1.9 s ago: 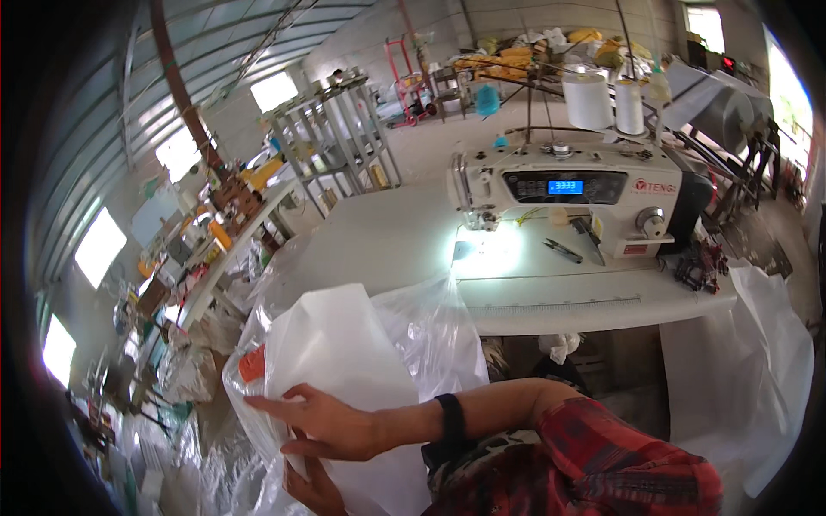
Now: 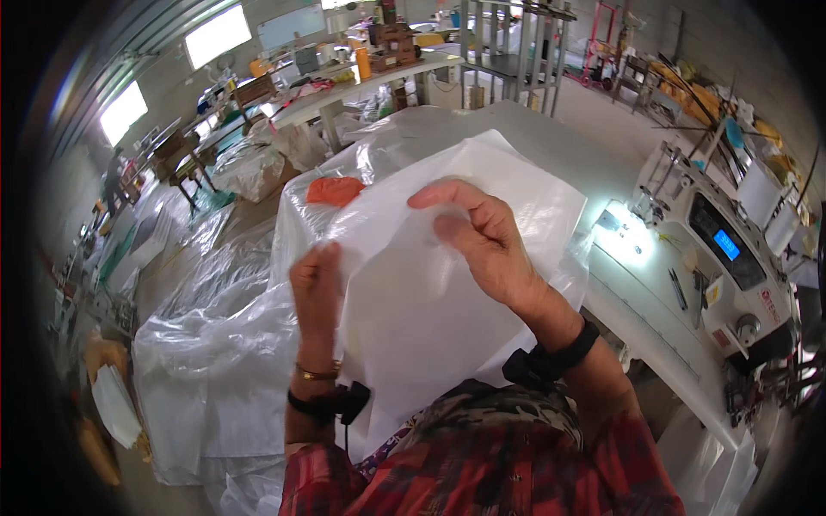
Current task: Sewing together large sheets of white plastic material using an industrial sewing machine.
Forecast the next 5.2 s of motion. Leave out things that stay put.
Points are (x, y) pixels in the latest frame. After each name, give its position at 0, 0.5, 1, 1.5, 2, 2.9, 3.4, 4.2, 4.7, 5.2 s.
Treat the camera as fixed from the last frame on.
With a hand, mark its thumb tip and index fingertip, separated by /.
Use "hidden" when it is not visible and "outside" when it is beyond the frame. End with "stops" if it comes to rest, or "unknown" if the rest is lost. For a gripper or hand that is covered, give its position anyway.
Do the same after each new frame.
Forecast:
white woven plastic sheet: (432, 290) (387, 326) (434, 319) (446, 323) (447, 327) (455, 322) (464, 327) (558, 333) stops
clear plastic sheet: (271, 290) (271, 290) (271, 290) (271, 290) (271, 290) (449, 204) (467, 207) (468, 236) (472, 235) (472, 230)
left hand: (328, 247)/(336, 260) (173, 264)/(167, 256) (443, 244)/(453, 195) (489, 250)/(473, 246) (506, 257)/(491, 254) (498, 256)/(489, 252) (514, 226)/(498, 224) (627, 305)/(624, 297) stops
right hand: (443, 220)/(420, 206) (549, 262)/(530, 232) (486, 275)/(480, 217) (491, 276)/(514, 228) (503, 271)/(519, 284) (569, 233)/(575, 229) (573, 229)/(577, 229) (634, 315)/(648, 305) (630, 313)/(627, 312) (643, 311)/(630, 316)

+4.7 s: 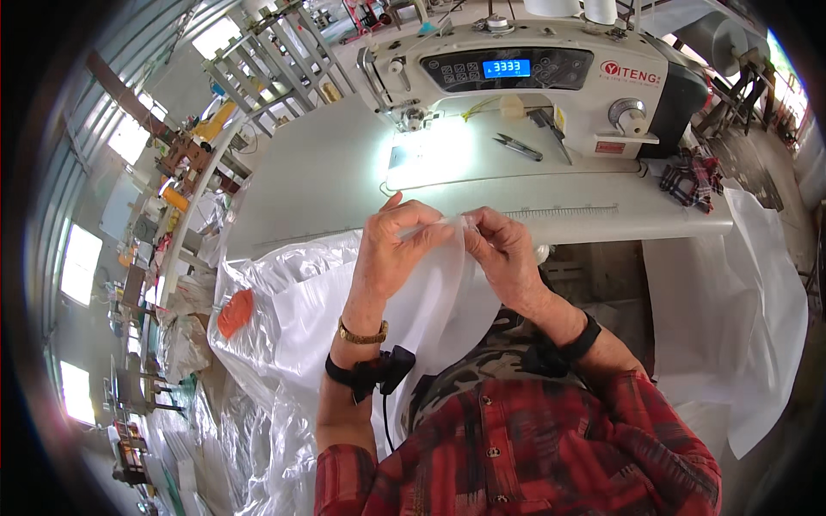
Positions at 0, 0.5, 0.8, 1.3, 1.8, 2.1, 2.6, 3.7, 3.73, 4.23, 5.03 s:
white woven plastic sheet: (398, 316) (399, 319) (397, 318) (389, 322) (388, 301) (388, 282) (390, 278) (406, 276) (407, 276) (393, 280) (411, 305)
clear plastic sheet: (277, 297) (269, 301) (260, 300) (251, 304) (277, 309) (274, 308) (270, 303) (272, 300) (272, 300) (268, 299) (272, 310)
left hand: (449, 230)/(436, 228) (445, 229)/(435, 227) (442, 233)/(434, 230) (441, 234)/(429, 233) (374, 191)/(365, 200) (357, 174)/(351, 185) (358, 165)/(351, 178) (368, 155)/(361, 172) (370, 155)/(363, 171) (370, 155)/(358, 175) (415, 204)/(405, 218)
right hand: (458, 234)/(457, 234) (461, 224)/(459, 237) (454, 233)/(460, 237) (457, 237)/(463, 239) (430, 338)/(427, 330) (428, 300)/(428, 284) (419, 281)/(421, 291) (479, 240)/(473, 208) (475, 243)/(467, 207) (465, 286)/(464, 275) (418, 210)/(451, 242)

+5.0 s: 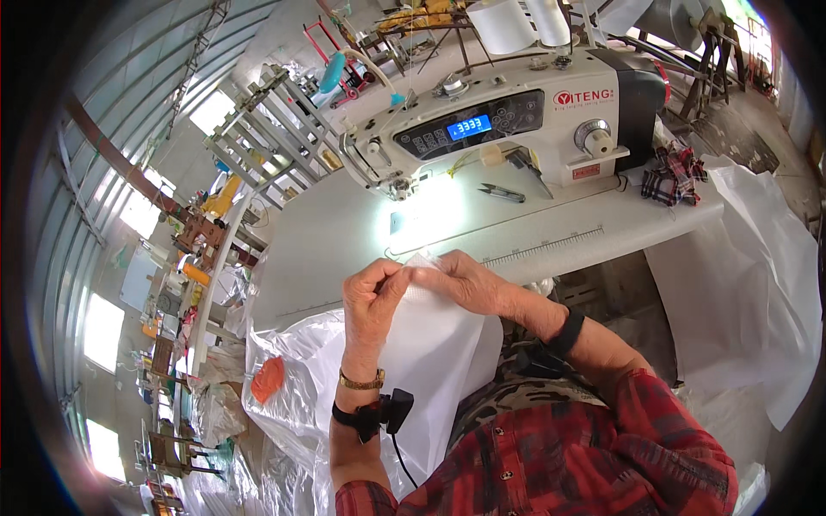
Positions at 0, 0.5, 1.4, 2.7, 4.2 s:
white woven plastic sheet: (419, 355) (420, 355) (426, 370) (423, 331) (422, 318)
clear plastic sheet: (297, 368) (291, 365) (298, 370) (290, 352) (293, 350)
left hand: (410, 267)/(405, 280) (420, 269)/(415, 282) (430, 259)/(423, 279) (426, 219)/(420, 236) (430, 225)/(415, 228)
right hand: (412, 272)/(449, 295) (434, 277)/(458, 309) (456, 305)/(445, 257) (436, 231)/(442, 253) (438, 241)/(437, 235)

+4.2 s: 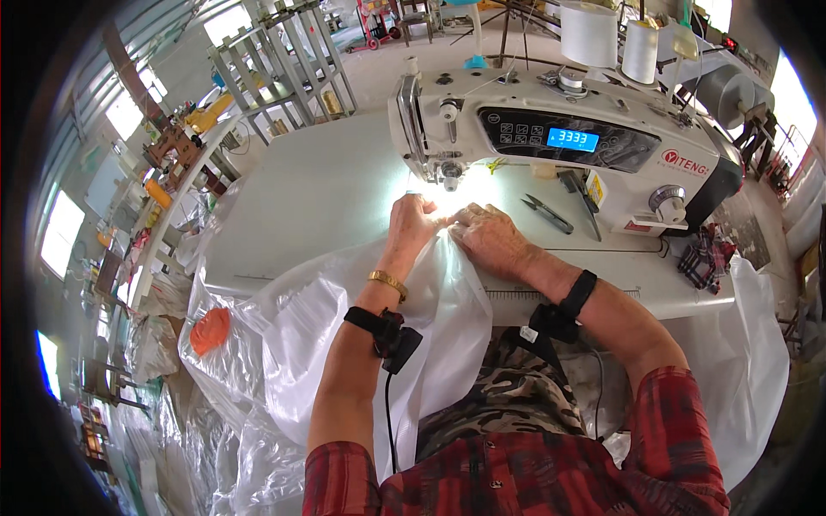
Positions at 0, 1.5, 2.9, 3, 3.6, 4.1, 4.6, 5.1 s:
white woven plastic sheet: (413, 322) (379, 328) (370, 328) (368, 329) (370, 316) stops
left hand: (448, 218)/(429, 215) (437, 252)/(432, 227) (433, 252)/(430, 225) (432, 251)/(430, 223) (436, 239)/(429, 215) stops
right hand: (458, 242)/(457, 234) (444, 227)/(448, 222) (452, 236)/(458, 236) (453, 237)/(458, 234) (453, 233)/(460, 230) (449, 201)/(458, 194) (448, 197)/(457, 188) (453, 187)/(463, 189)

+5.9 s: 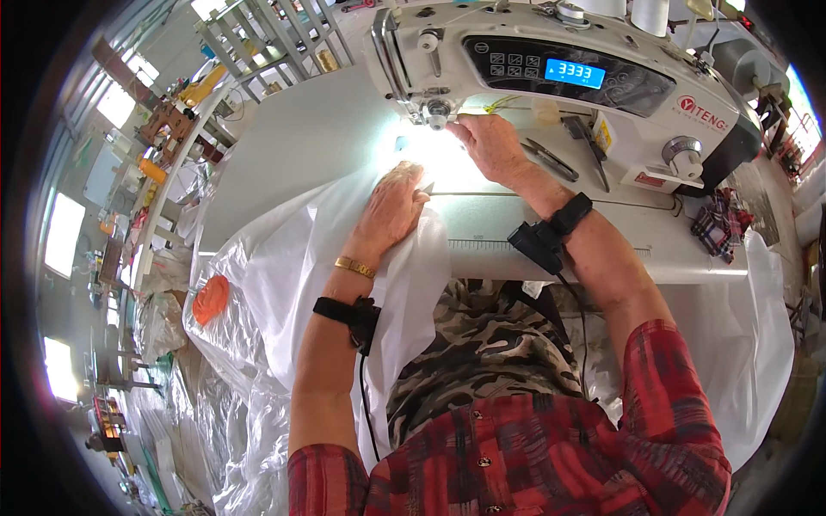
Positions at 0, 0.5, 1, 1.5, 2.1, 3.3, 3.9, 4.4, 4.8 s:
white woven plastic sheet: (355, 277) (361, 265) (342, 277) (358, 293) (362, 303) (388, 313) (391, 345) (381, 351) (383, 355)
clear plastic sheet: (239, 303) (240, 296) (224, 307) (232, 323) (239, 317) (237, 341) (231, 390) (235, 396) (234, 401)
left hand: (423, 195)/(418, 175) (422, 183)/(416, 159) (424, 188)/(415, 167) (369, 230)/(356, 199) (359, 227)/(355, 199) (326, 364)/(318, 336) (311, 337)/(306, 333) stops
right hand: (443, 128)/(458, 136) (440, 132)/(450, 127) (436, 156)/(452, 132) (441, 323)/(444, 314) (400, 358)/(401, 355) (410, 308)/(412, 312) (443, 406)/(442, 413) (403, 335)/(378, 296) (403, 379)/(405, 357)

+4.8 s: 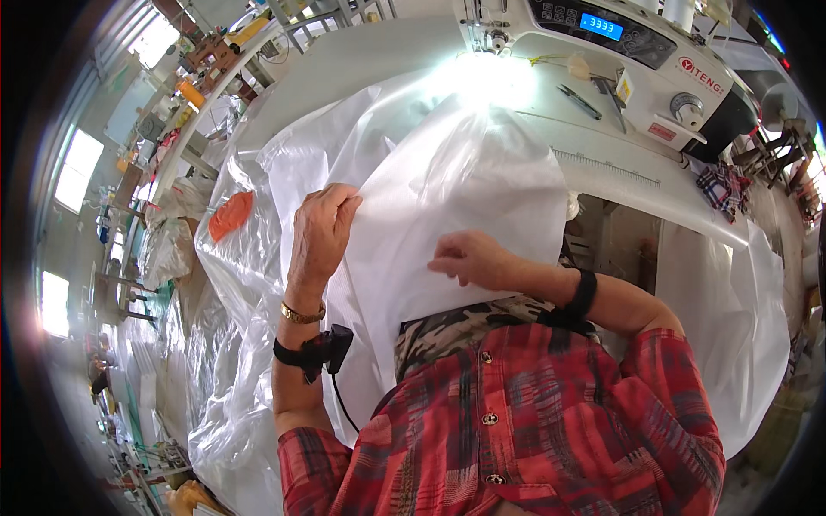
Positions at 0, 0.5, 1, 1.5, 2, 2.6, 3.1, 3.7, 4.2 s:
white woven plastic sheet: (419, 226) (419, 225) (420, 212) (429, 198) (428, 188) (414, 199) (406, 198) (403, 193) (411, 199)
clear plastic sheet: (256, 252) (258, 250) (264, 238) (272, 231) (267, 229) (258, 237) (247, 248) stops
left hand: (355, 198)/(351, 200) (359, 200)/(353, 201) (442, 249)/(438, 253) (436, 236)/(447, 244) (412, 194)/(401, 210) (437, 213)/(431, 223) (449, 222)/(438, 225) (431, 221)/(433, 230) (446, 222)/(444, 230)
right hand: (428, 268)/(431, 252) (426, 246)/(426, 252) (455, 266)/(462, 265) (440, 277)/(448, 263) (454, 202)/(457, 184) (495, 162)/(491, 161) (486, 102)/(482, 101) (445, 199)/(432, 172) (550, 237)/(570, 239)

